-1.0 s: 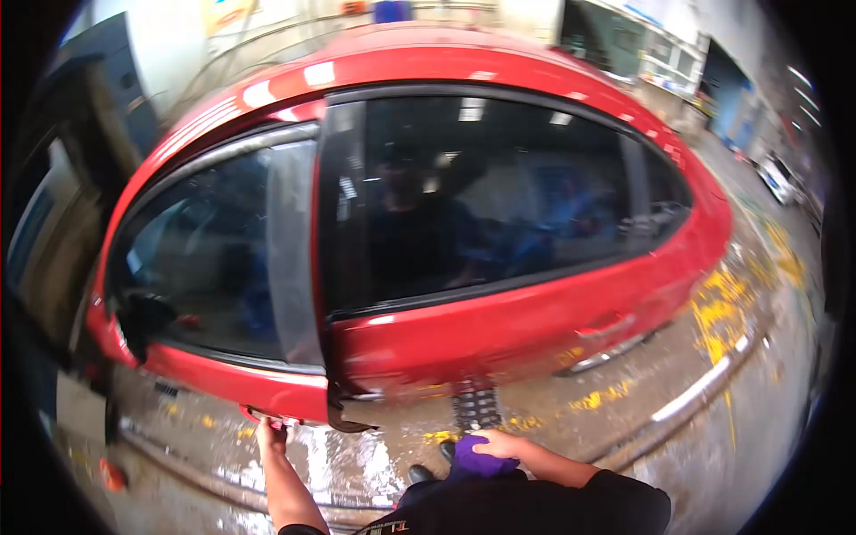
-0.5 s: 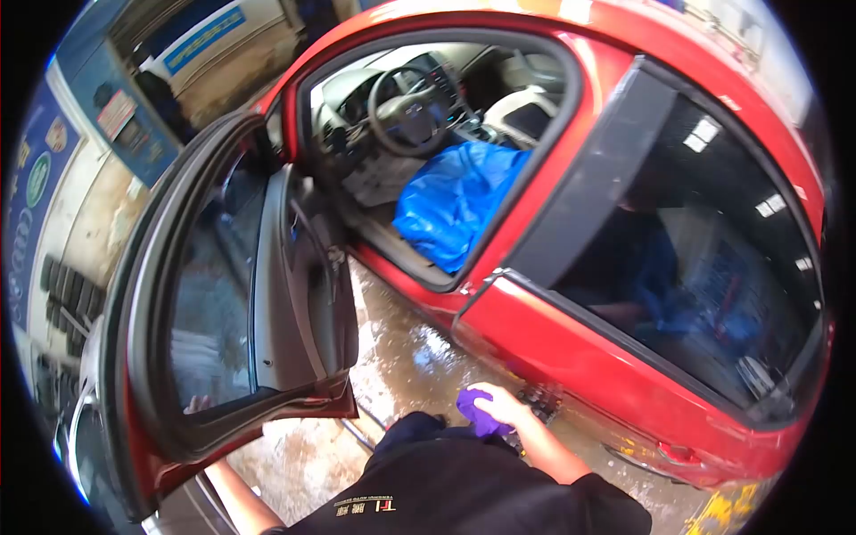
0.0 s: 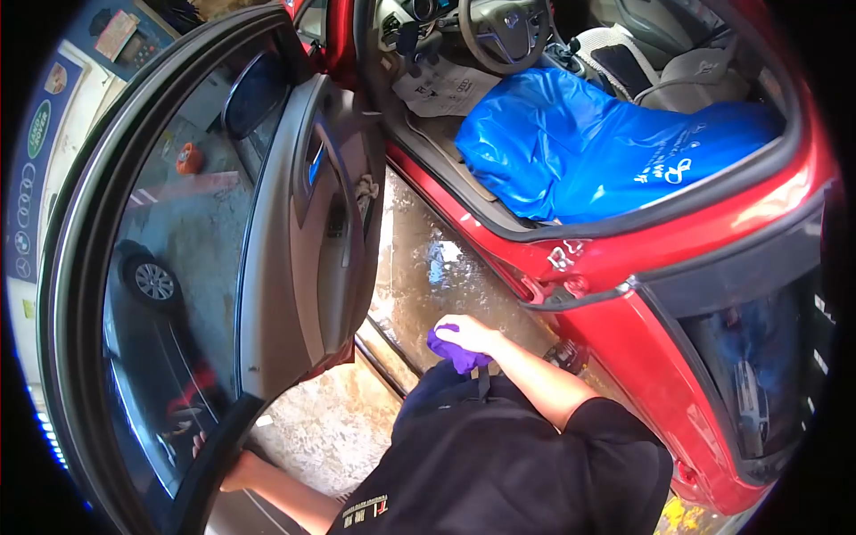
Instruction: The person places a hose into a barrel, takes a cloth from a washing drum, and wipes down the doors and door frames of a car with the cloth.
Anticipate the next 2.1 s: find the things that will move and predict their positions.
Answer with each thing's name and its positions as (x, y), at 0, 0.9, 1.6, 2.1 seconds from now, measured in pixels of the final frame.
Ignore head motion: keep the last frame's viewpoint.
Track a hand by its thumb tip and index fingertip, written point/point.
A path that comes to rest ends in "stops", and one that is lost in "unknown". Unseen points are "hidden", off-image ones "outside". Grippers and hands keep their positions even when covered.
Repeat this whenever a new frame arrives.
purple cloth: (456, 350) (421, 188) (466, 217) (479, 159)
red car front door: (247, 254) (269, 207) stops
left hand: (201, 468)/(193, 444) (236, 283)/(241, 272) (297, 345)/(297, 346) (357, 407)/(355, 410)
right hand: (439, 335)/(437, 332) (417, 175)/(414, 168) (456, 195)/(462, 192) (481, 141)/(483, 128)

